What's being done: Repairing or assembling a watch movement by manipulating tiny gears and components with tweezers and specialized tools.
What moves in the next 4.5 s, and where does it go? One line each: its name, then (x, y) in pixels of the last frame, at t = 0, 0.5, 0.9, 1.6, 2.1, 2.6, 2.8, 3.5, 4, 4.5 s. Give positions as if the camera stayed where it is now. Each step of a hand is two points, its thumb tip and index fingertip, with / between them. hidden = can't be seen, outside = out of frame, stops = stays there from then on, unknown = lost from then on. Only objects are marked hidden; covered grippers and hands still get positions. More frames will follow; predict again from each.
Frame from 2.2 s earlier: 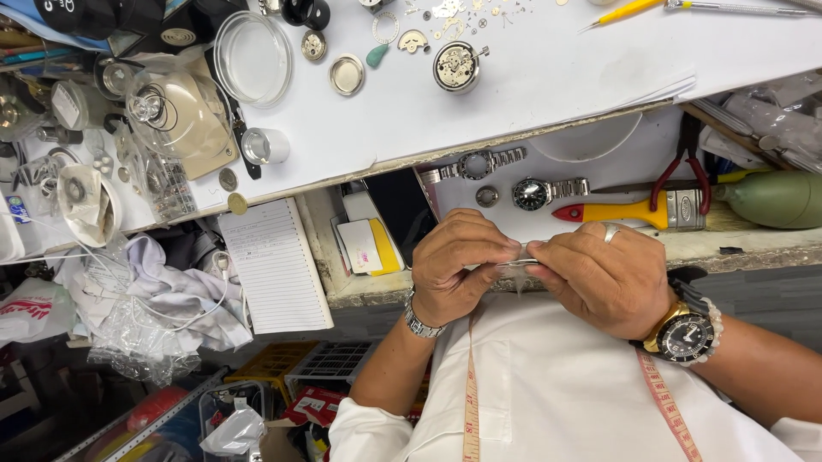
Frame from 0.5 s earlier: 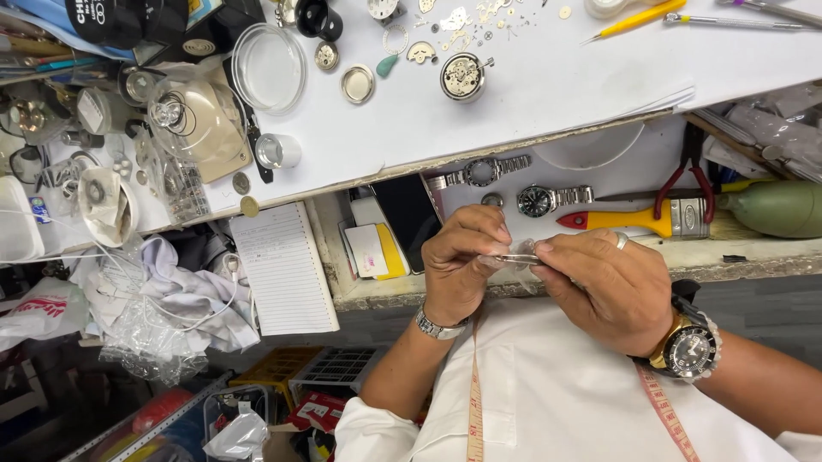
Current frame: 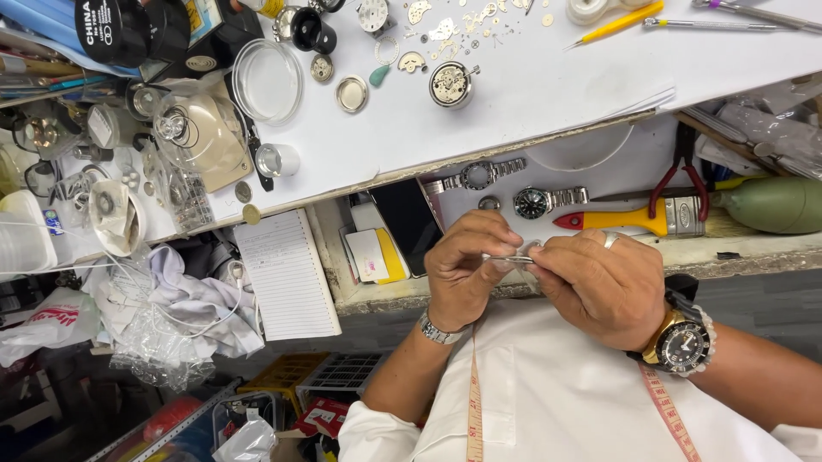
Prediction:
metal tweezers: (516, 259) (514, 261) (520, 257) (525, 257) (531, 250) (533, 244) (532, 238) (546, 97) (566, 206) (491, 264)
small round watch gear: hidden hidden hidden hidden hidden hidden hidden (508, 100) (486, 109) (486, 109)
left hand: (511, 263)/(512, 253) (501, 264)/(505, 253) (511, 261)/(509, 251) (516, 260)/(513, 252) (523, 252)/(517, 244) (529, 244)/(523, 237) (522, 237)/(519, 232) (496, 238)/(496, 248) (493, 258)/(500, 255) (454, 249)/(471, 234)
right hand: (541, 260)/(530, 254) (533, 262)/(525, 252) (539, 257)/(533, 253) (548, 257)/(540, 251) (550, 249)/(542, 246) (551, 244)/(540, 235) (544, 240)/(534, 232) (554, 100)/(572, 99) (575, 215)/(572, 185) (609, 176)/(602, 145)

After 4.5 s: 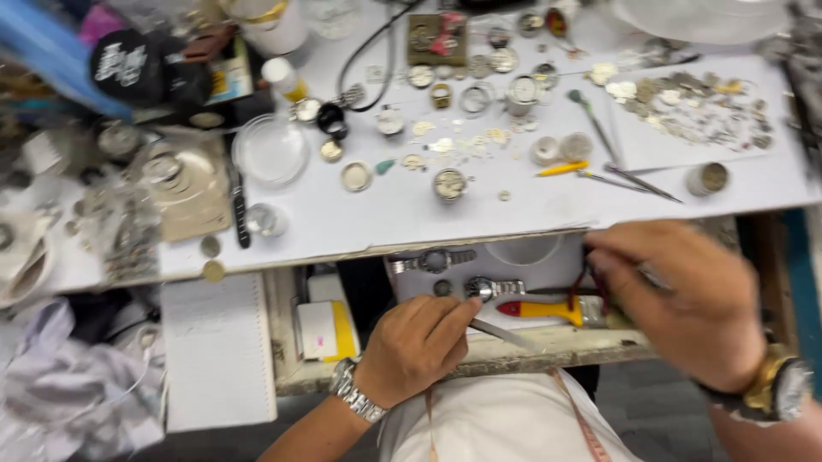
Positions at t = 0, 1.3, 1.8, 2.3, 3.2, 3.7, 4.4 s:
metal tweezers: (491, 330) hidden hidden hidden (454, 295) (474, 335) (450, 293)
teal cleaning putty: (384, 166) hidden hidden hidden (478, 283) (508, 286) (488, 299)
right hand: (588, 266)/(585, 244) (520, 397)/(500, 374) (554, 388)/(542, 367) (518, 414)/(517, 404) (477, 311)/(492, 298) (532, 254)/(529, 257) (498, 308)/(484, 273)

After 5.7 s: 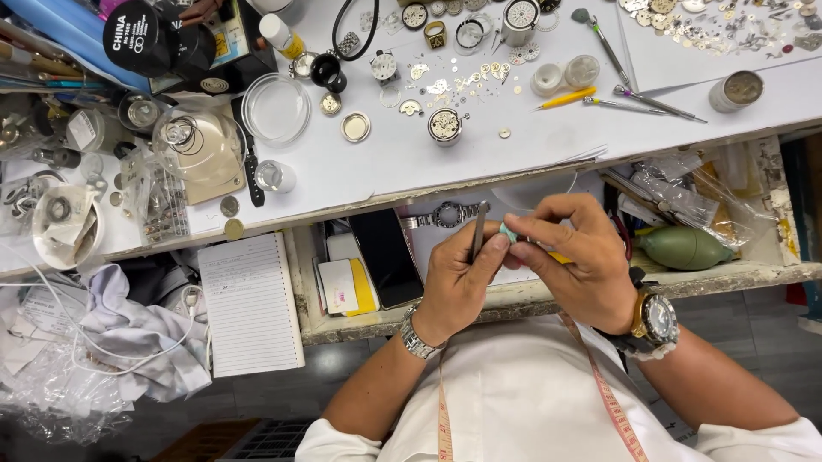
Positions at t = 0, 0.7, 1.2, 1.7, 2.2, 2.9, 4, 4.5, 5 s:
metal tweezers: (478, 234) (475, 239) (499, 287) (479, 227) (491, 270) (464, 234) (461, 225) (520, 270) (497, 228)
teal cleaning putty: (509, 232) (508, 254) (516, 254) (498, 213) (513, 241) (508, 242) (500, 220) (541, 237) (526, 233)
left hand: (502, 233)/(521, 241) (501, 238)/(514, 266) (510, 260)/(515, 276) (495, 231)/(514, 230) (508, 243)/(509, 274) (515, 251)/(523, 251) (497, 233)/(511, 228) (524, 270)/(532, 267) (521, 242)/(541, 224)
right hand: (523, 242)/(518, 213) (510, 260)/(510, 242) (526, 231)/(520, 230) (512, 236)/(505, 214) (524, 219)/(515, 222) (533, 244)/(513, 222) (525, 257)/(508, 225) (549, 225)/(553, 227) (535, 236)/(526, 225)

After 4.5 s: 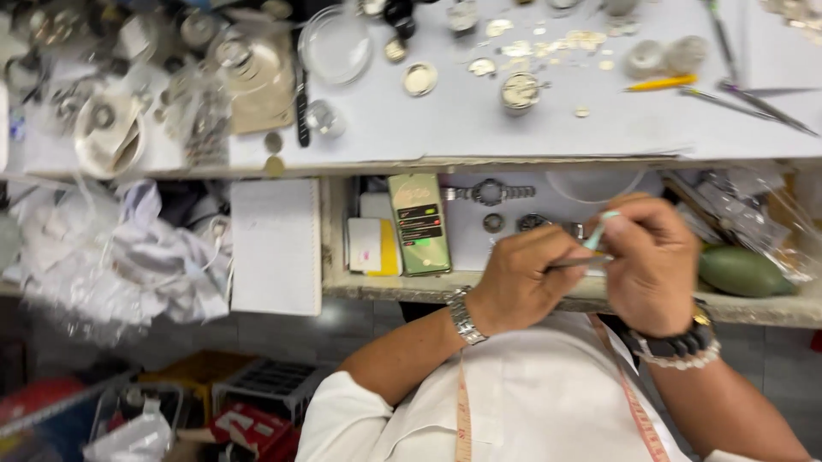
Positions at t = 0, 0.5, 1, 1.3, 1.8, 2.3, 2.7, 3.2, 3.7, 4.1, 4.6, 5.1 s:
metal tweezers: (573, 262) (549, 213) (549, 228) (539, 223) (550, 269) (531, 236) (536, 236) (535, 235) (467, 209) (508, 173) (517, 165) (521, 160)
teal cleaning putty: (598, 231) (581, 224) (599, 255) (589, 251) (572, 244) (568, 240) (593, 221) (701, 219) (739, 176) (746, 146) (641, 98) (600, 95)
left hand: (581, 262)/(583, 261) (575, 233)/(598, 218) (575, 260)/(593, 273) (569, 269)/(582, 266) (561, 259)/(559, 256) (563, 230)/(565, 245) (586, 223)/(594, 226) (570, 235)/(572, 254) (498, 220)/(513, 190) (543, 154)/(543, 134) (539, 134)/(548, 131) (544, 145)/(546, 141)
right hand: (606, 220)/(610, 223) (590, 229)/(585, 216) (599, 256)/(604, 238) (600, 268)/(605, 257) (595, 225)/(591, 235) (578, 243)/(570, 228) (611, 217)/(592, 200) (715, 212)/(681, 213) (724, 186)/(734, 160) (776, 127)/(723, 164) (649, 110)/(657, 90) (613, 101)/(611, 93)

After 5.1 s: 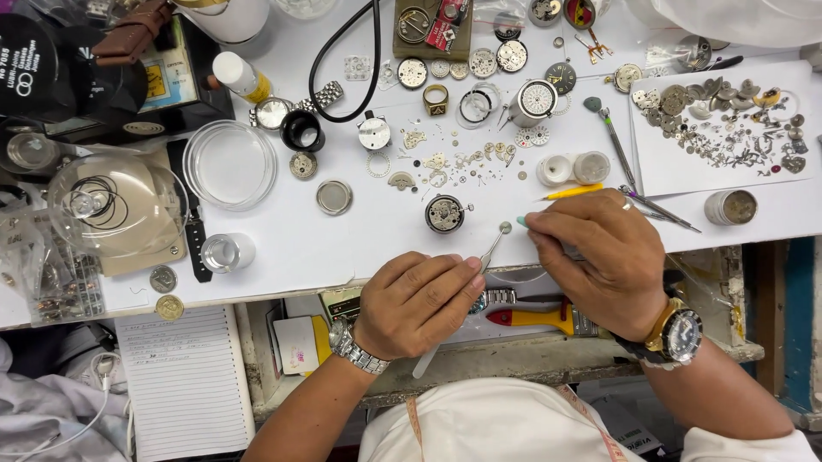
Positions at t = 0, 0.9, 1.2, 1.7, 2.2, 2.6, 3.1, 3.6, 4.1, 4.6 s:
teal cleaning putty: (523, 221) (507, 225) (505, 223) (514, 217) (523, 212) (509, 222) (512, 228) (512, 228) (512, 229) (505, 224)
right hand: (536, 226)/(533, 221) (528, 221)/(521, 221) (517, 228)/(510, 221) (524, 221)/(522, 220) (530, 217)/(530, 218) (525, 221)/(518, 221) (525, 233)/(520, 233) (530, 232)/(521, 232) (527, 233)/(519, 239) (528, 222)/(518, 229)

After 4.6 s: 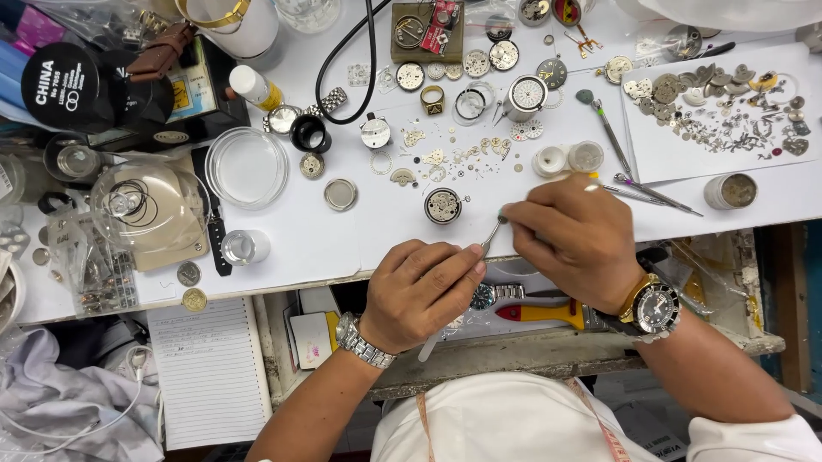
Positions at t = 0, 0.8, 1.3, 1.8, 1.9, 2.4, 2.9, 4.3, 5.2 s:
metal tweezers: (460, 291) (462, 293) (458, 293) (453, 328) (455, 336) (445, 317) (455, 291) (455, 291) (437, 279)
teal cleaning putty: (502, 213) (513, 206) (517, 203) (522, 245) (523, 252) (555, 218) (521, 216) (502, 219) (506, 219)
left hand: (483, 267)/(485, 270) (481, 269)/(486, 270) (477, 272)/(484, 268) (484, 309)/(488, 298) (486, 315)/(490, 305) (470, 300)/(476, 289) (470, 264)/(477, 264) (474, 271)/(474, 271) (468, 263)/(467, 254)
right hand: (524, 210)/(514, 217) (524, 211)/(519, 216) (534, 205)/(526, 209) (536, 249)/(529, 242) (537, 256)/(532, 248) (572, 222)/(561, 220) (536, 216)/(531, 216) (515, 215)/(508, 215) (526, 219)/(514, 217)

